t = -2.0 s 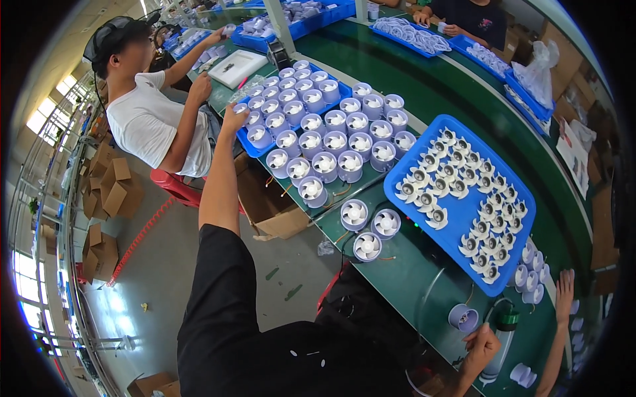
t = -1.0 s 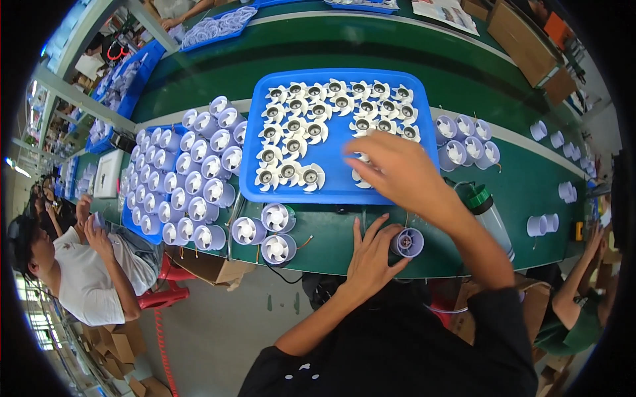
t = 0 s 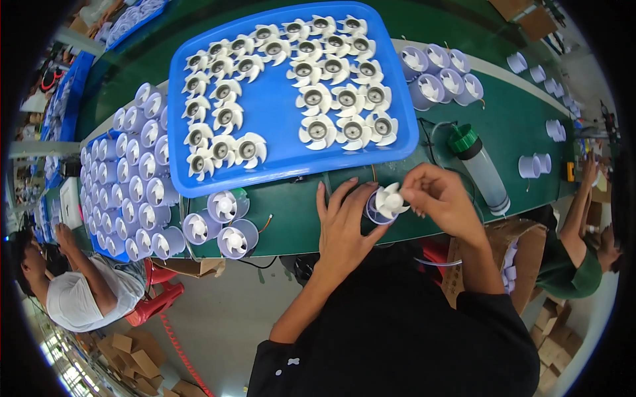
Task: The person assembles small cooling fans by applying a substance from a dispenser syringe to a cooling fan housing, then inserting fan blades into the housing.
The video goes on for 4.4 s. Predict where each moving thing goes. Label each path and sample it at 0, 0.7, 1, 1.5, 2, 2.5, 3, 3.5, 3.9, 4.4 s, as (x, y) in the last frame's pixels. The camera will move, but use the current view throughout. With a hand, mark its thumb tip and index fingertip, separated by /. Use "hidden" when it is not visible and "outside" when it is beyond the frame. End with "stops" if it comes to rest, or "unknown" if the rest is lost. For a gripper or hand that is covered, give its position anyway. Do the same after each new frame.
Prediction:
lavender fan housing: (382, 207) (387, 207) (383, 206) (243, 248) hidden hidden hidden hidden hidden hidden
white fan blade: (391, 201) (386, 207) (381, 208) (234, 258) hidden hidden hidden hidden hidden hidden
lavender fan housing: (529, 167) (529, 167) (529, 167) (529, 167) (529, 167) (531, 169) (516, 166) (366, 224) (365, 215) (362, 210)
lavender fan housing: (543, 163) (543, 163) (543, 163) (543, 163) (543, 163) (543, 163) (531, 145) (402, 250) (423, 212) (427, 175)
left hand: (385, 220)/(374, 186) (386, 223)/(379, 187) (386, 226)/(386, 202) (278, 256)/(213, 237) (93, 241)/(83, 236) (98, 201)/(95, 190) (248, 254)/(248, 237) (366, 233)/(369, 200) (377, 229)/(362, 185) (374, 225)/(354, 186)
right hand: (402, 192)/(404, 192) (399, 222)/(414, 229) (411, 181)/(423, 197) (419, 161)/(426, 176) (405, 177)/(414, 188) (534, 170)/(542, 167) (530, 167)/(529, 150) (402, 246)/(398, 237) (438, 205)/(435, 194) (425, 200)/(440, 157)

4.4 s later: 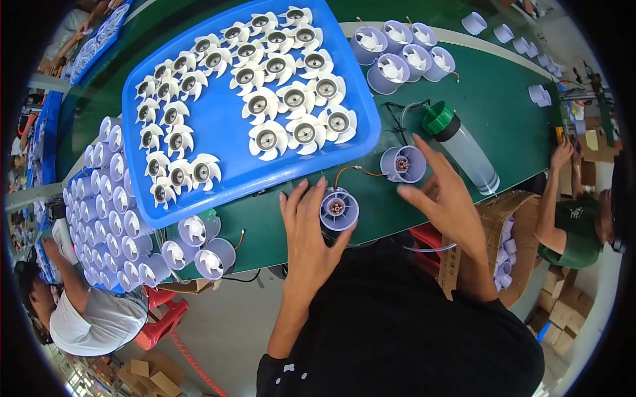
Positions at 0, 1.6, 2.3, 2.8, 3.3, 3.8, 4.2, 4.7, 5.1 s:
lavender fan housing: (339, 209) (351, 203) (353, 203) (351, 203) (357, 201) (356, 194) (355, 194) (357, 193) (342, 199)
lavender fan housing: (403, 164) hidden hidden hidden (389, 185) stops
dispenser syringe with green cap: (462, 149) (432, 181) (425, 181) (421, 185) (508, 174) (487, 167) (486, 168) (489, 169) (560, 216)
left hand: (353, 223)/(324, 186) (362, 220)/(340, 180) (366, 219)/(342, 180) (363, 220)/(341, 179) (364, 216)/(370, 179) (363, 206)/(385, 183) (358, 207)/(383, 184) (365, 204)/(387, 180) (359, 215)/(333, 174)
right hand: (405, 190)/(417, 141) (526, 249)/(472, 94) (525, 248)/(457, 87) (522, 266)/(446, 89) (580, 226)/(559, 114) (563, 213)/(531, 100) (564, 246)/(529, 100) (560, 217)/(532, 104) (583, 223)/(586, 176)

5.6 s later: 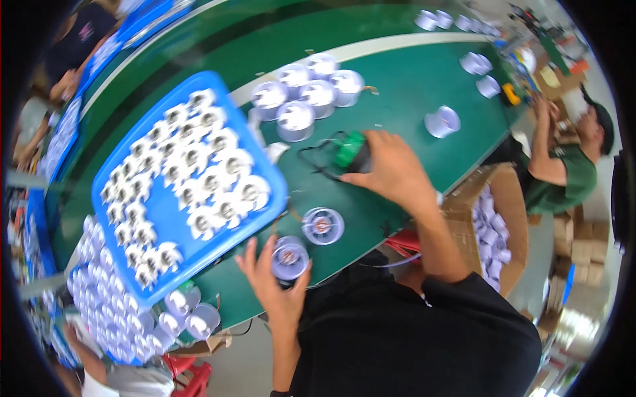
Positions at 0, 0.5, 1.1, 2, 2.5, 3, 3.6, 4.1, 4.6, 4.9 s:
lavender fan housing: (288, 258) (290, 264) (290, 255) (290, 266) (278, 268) (185, 329) (107, 328) hidden hidden hidden
lavender fan housing: (323, 225) (323, 225) (323, 225) (323, 225) (323, 225) (323, 225) (323, 225) (323, 225) (323, 225) (336, 217)
dispenser syringe with green cap: (378, 161) (399, 168) stops
white fan blade: (139, 187) (139, 187) (150, 186) (276, 281) (266, 281) (177, 344) (107, 327) hidden hidden hidden
left hand: (306, 263)/(273, 241) (310, 263)/(274, 249) (308, 260)/(270, 240) (305, 275)/(269, 250) (296, 277)/(258, 255) (213, 331)/(159, 320) (111, 323)/(102, 330) (114, 344)/(105, 345) (346, 250)/(297, 218) (347, 231)/(321, 203)
right hand: (351, 179)/(367, 133) (208, 175)/(201, 154) (187, 185)/(180, 187) (289, 256)/(290, 251) (290, 293)/(332, 292) (336, 207)/(357, 226) (323, 242)/(336, 251) (306, 279)/(325, 275) (216, 193)/(212, 184) (176, 167)/(168, 165)

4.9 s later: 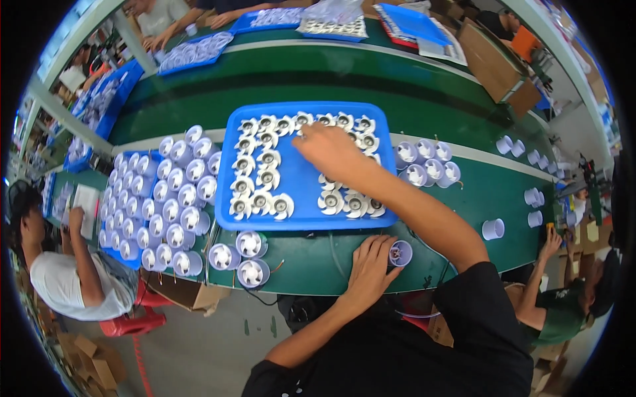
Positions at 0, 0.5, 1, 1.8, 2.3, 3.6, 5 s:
lavender fan housing: (399, 253) (369, 258) (355, 268) (346, 256) (360, 258) (152, 117) hidden
white fan blade: (303, 133) (305, 148) (308, 167) (347, 256) (362, 258) (150, 114) hidden
left hand: (399, 268)/(395, 238) (372, 270)/(364, 239) (365, 282)/(351, 250) (351, 272)/(341, 237) (366, 273)/(355, 247) (158, 115)/(140, 111) (335, 282)/(333, 286)
right hand: (311, 151)/(306, 145) (300, 149)/(302, 146) (327, 189)/(319, 183) (369, 251)/(371, 243) (388, 247)/(398, 261) (389, 250)/(392, 260) (498, 236)/(504, 243)

